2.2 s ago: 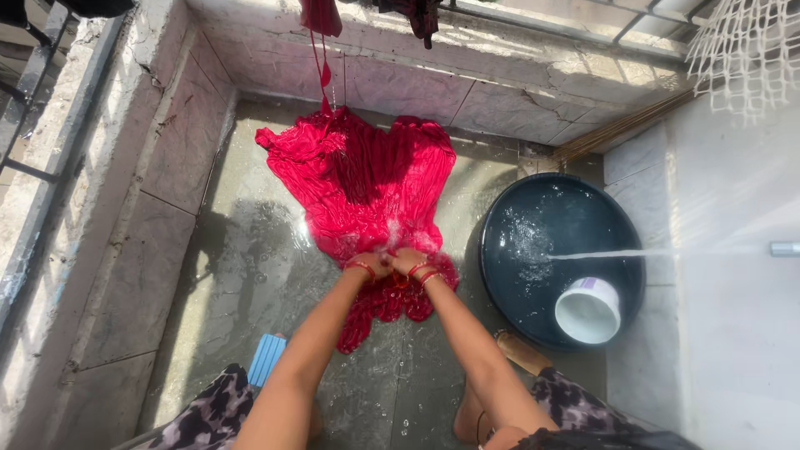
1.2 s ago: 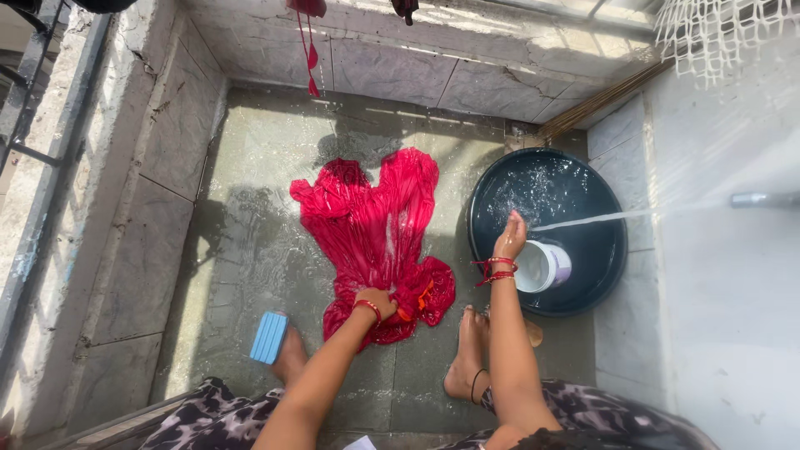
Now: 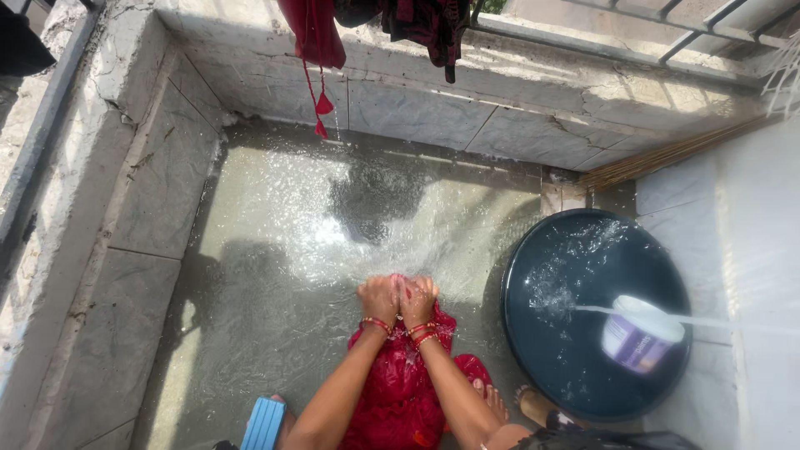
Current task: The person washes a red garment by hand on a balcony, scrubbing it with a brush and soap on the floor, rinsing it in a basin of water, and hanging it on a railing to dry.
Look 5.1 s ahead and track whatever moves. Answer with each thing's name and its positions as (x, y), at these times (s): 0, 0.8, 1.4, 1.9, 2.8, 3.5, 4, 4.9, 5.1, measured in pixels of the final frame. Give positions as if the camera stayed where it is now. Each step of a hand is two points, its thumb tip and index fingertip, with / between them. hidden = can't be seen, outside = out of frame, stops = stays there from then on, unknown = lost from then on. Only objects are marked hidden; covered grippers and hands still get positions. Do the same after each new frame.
red garment: (400, 369) (402, 403) (407, 440) (404, 410) (420, 406) (568, 362) (568, 299) (591, 316) (595, 317)
white plastic tub with purple label: (641, 334) (641, 334) (641, 334) (641, 334) (641, 334) (641, 334) (641, 334) (699, 307) (676, 298)
left hand: (401, 281)/(399, 284) (406, 334)/(400, 317) (407, 385)/(404, 368) (415, 449)/(409, 394) (436, 429)/(413, 376) (566, 376)/(565, 347) (517, 335)/(518, 317) (570, 377)/(558, 373) (576, 377)/(560, 374)
right hand: (400, 281)/(404, 284) (413, 320)/(421, 313) (407, 386)/(418, 371) (400, 420)/(419, 387) (408, 381)/(416, 376) (599, 379)/(598, 372) (568, 344)/(600, 320) (692, 342)/(718, 314) (653, 318)/(681, 300)

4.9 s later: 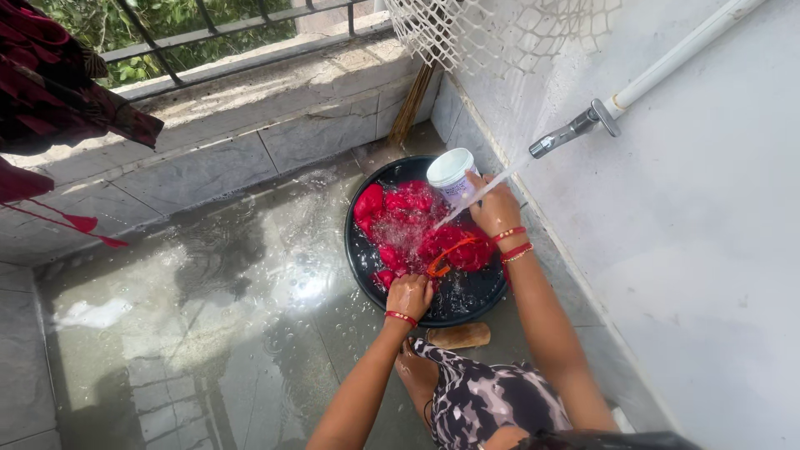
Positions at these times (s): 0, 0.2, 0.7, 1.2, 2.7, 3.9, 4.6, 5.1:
red garment: (415, 231) (415, 231) (417, 217) (427, 232) (427, 222) (432, 225) (428, 225) (424, 231)
white plastic tub with purple label: (455, 177) (458, 179) (504, 194) (561, 331) (526, 322) stops
left hand: (430, 284)/(423, 287) (431, 281)/(423, 287) (424, 285)/(416, 282) (398, 277)/(394, 273) (409, 259)/(408, 264) (423, 233)/(424, 224) (442, 238)/(435, 231) (383, 248)/(387, 247)
right hand: (471, 202)/(468, 173) (459, 203)/(464, 179) (531, 210)/(511, 213) (548, 345)/(566, 344) (453, 249)/(461, 248) (464, 225)/(459, 217) (457, 226)/(451, 222) (470, 208)/(471, 203)

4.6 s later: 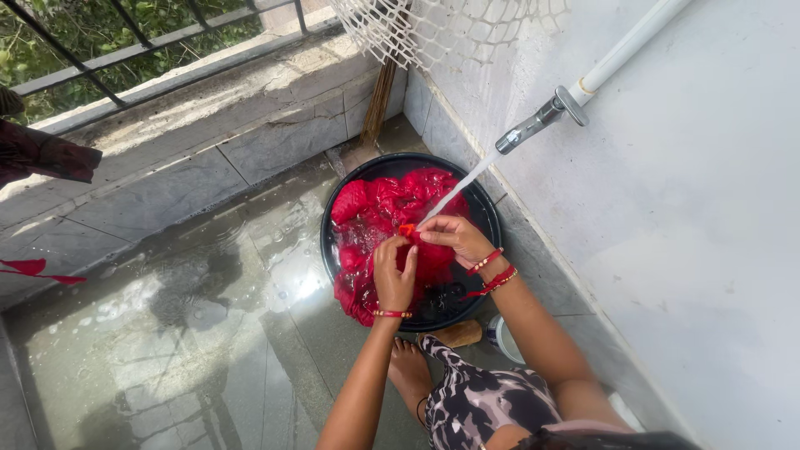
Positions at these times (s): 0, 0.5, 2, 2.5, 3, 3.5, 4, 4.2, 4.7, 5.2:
left hand: (412, 248)/(405, 242) (353, 262)/(357, 261) (365, 286)/(368, 268) (371, 287)/(373, 261) (395, 290)/(394, 251) (414, 275)/(397, 249) (395, 267)/(353, 255) (400, 253)/(372, 240) (395, 267)/(386, 251) (397, 293)/(394, 278)
right hand: (427, 234)/(421, 230) (441, 214)/(441, 208) (412, 236)/(408, 236) (417, 250)/(410, 231) (412, 243)/(427, 238) (425, 250)/(418, 239) (471, 233)/(468, 223) (421, 251)/(421, 244) (400, 256)/(396, 254) (426, 253)/(421, 252)

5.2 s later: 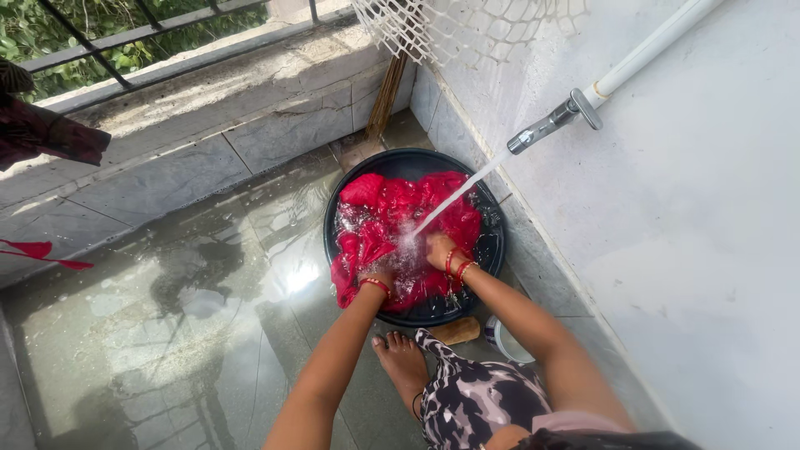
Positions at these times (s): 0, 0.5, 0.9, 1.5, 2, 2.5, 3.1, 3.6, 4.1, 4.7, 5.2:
red garment: (402, 235) (414, 244) (398, 234) (402, 248) (404, 246) (405, 251) (397, 217) (395, 221) (425, 241) (399, 228) (408, 229)
left hand: (393, 294)/(391, 279) (396, 289)/(388, 260) (397, 288)/(386, 258) (393, 314)/(384, 296) (380, 308)/(369, 271) (358, 318)/(349, 254) (391, 277)/(392, 239) (359, 291)/(363, 262) (395, 292)/(394, 251) (382, 284)/(382, 240) (383, 316)/(380, 275)
right hand: (424, 256)/(419, 254) (519, 198)/(521, 188) (408, 253)/(403, 246) (498, 207)/(502, 196) (460, 260)/(465, 235) (502, 238)/(502, 227) (410, 254)/(409, 245) (415, 266)/(414, 258) (560, 207)/(563, 194) (406, 285)/(400, 249) (418, 281)/(407, 258)

